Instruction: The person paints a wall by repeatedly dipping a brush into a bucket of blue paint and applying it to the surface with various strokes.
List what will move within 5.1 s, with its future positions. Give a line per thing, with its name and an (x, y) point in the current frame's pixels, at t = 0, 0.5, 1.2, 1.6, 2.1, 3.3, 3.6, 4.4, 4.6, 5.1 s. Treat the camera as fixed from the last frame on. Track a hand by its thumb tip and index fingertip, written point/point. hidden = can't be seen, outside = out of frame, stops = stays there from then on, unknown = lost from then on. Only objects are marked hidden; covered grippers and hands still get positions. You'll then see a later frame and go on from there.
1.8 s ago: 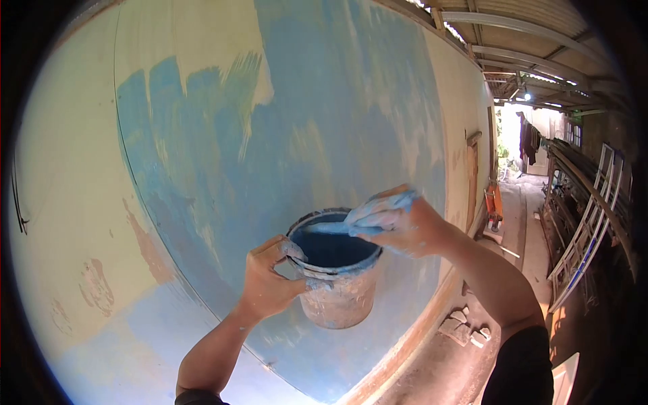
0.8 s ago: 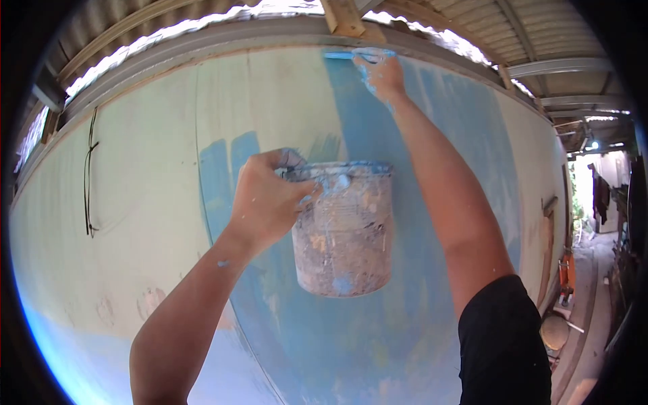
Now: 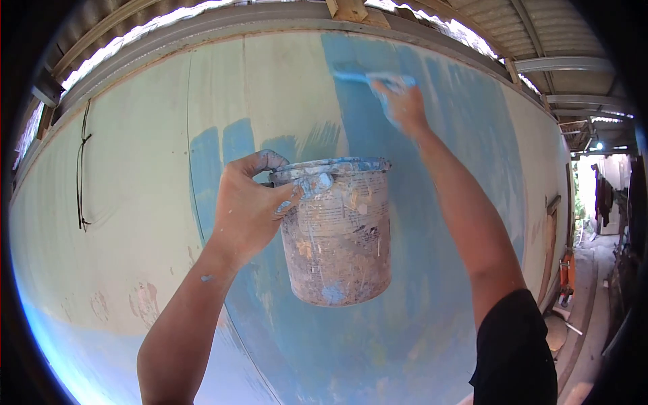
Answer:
paint-splattered bucket: (335, 231) (349, 221) (360, 217) (363, 184) (377, 232) (399, 399) (391, 396) outside outside outside
blue-stained paintbrush: (370, 77) (377, 43) (411, 99) (415, 56) (459, 152) outside outside outside outside outside
left hand: (296, 188)/(288, 182) (309, 179)/(302, 171) (323, 167)/(315, 166) (336, 126)/(321, 138) (342, 176)/(335, 176) outside/(378, 404) (356, 404)/(374, 393) outside/(374, 403) outside outside
right hand: (372, 86)/(373, 81) (380, 53)/(381, 50) (419, 100)/(414, 93) (419, 65)/(420, 64) (470, 137)/(467, 139) (424, 403)/(428, 399) outside/(422, 402) outside outside outside

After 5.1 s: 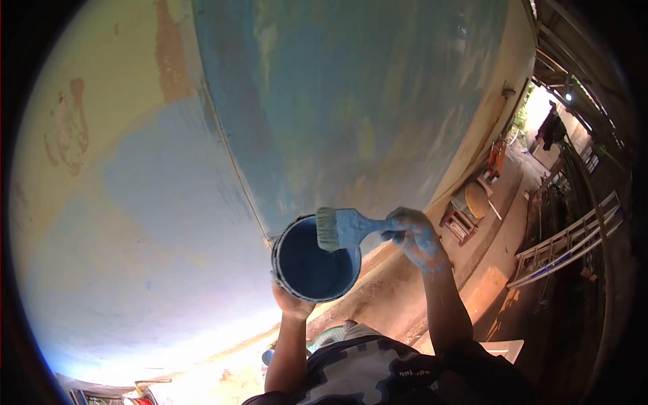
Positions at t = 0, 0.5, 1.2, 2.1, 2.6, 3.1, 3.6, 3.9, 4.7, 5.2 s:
paint-splattered bucket: (315, 258) (273, 270) (251, 279) (257, 278) (259, 276) (253, 281) (241, 286) (245, 287) (289, 273) (316, 243)
blue-stained paintbrush: (359, 227) (322, 204) (298, 209) (330, 190) (337, 201) (340, 246) (291, 213) (313, 255) (368, 222) (372, 151)
left hand: (275, 267)/(298, 249) (237, 294)/(255, 270) (223, 306)/(239, 280) (230, 303)/(247, 278) (231, 301)/(248, 276) (226, 306)/(242, 281) (221, 313)/(236, 287) (221, 314)/(235, 288) (260, 289)/(280, 269) (285, 260)/(309, 241)
right hand: (399, 218)/(393, 217) (332, 228)/(330, 222) (314, 235)/(315, 221) (340, 212)/(341, 206) (344, 216)/(342, 222) (340, 252)/(341, 258) (304, 238)/(304, 235) (317, 266)/(320, 272) (369, 228)/(373, 238) (382, 169)/(381, 178)

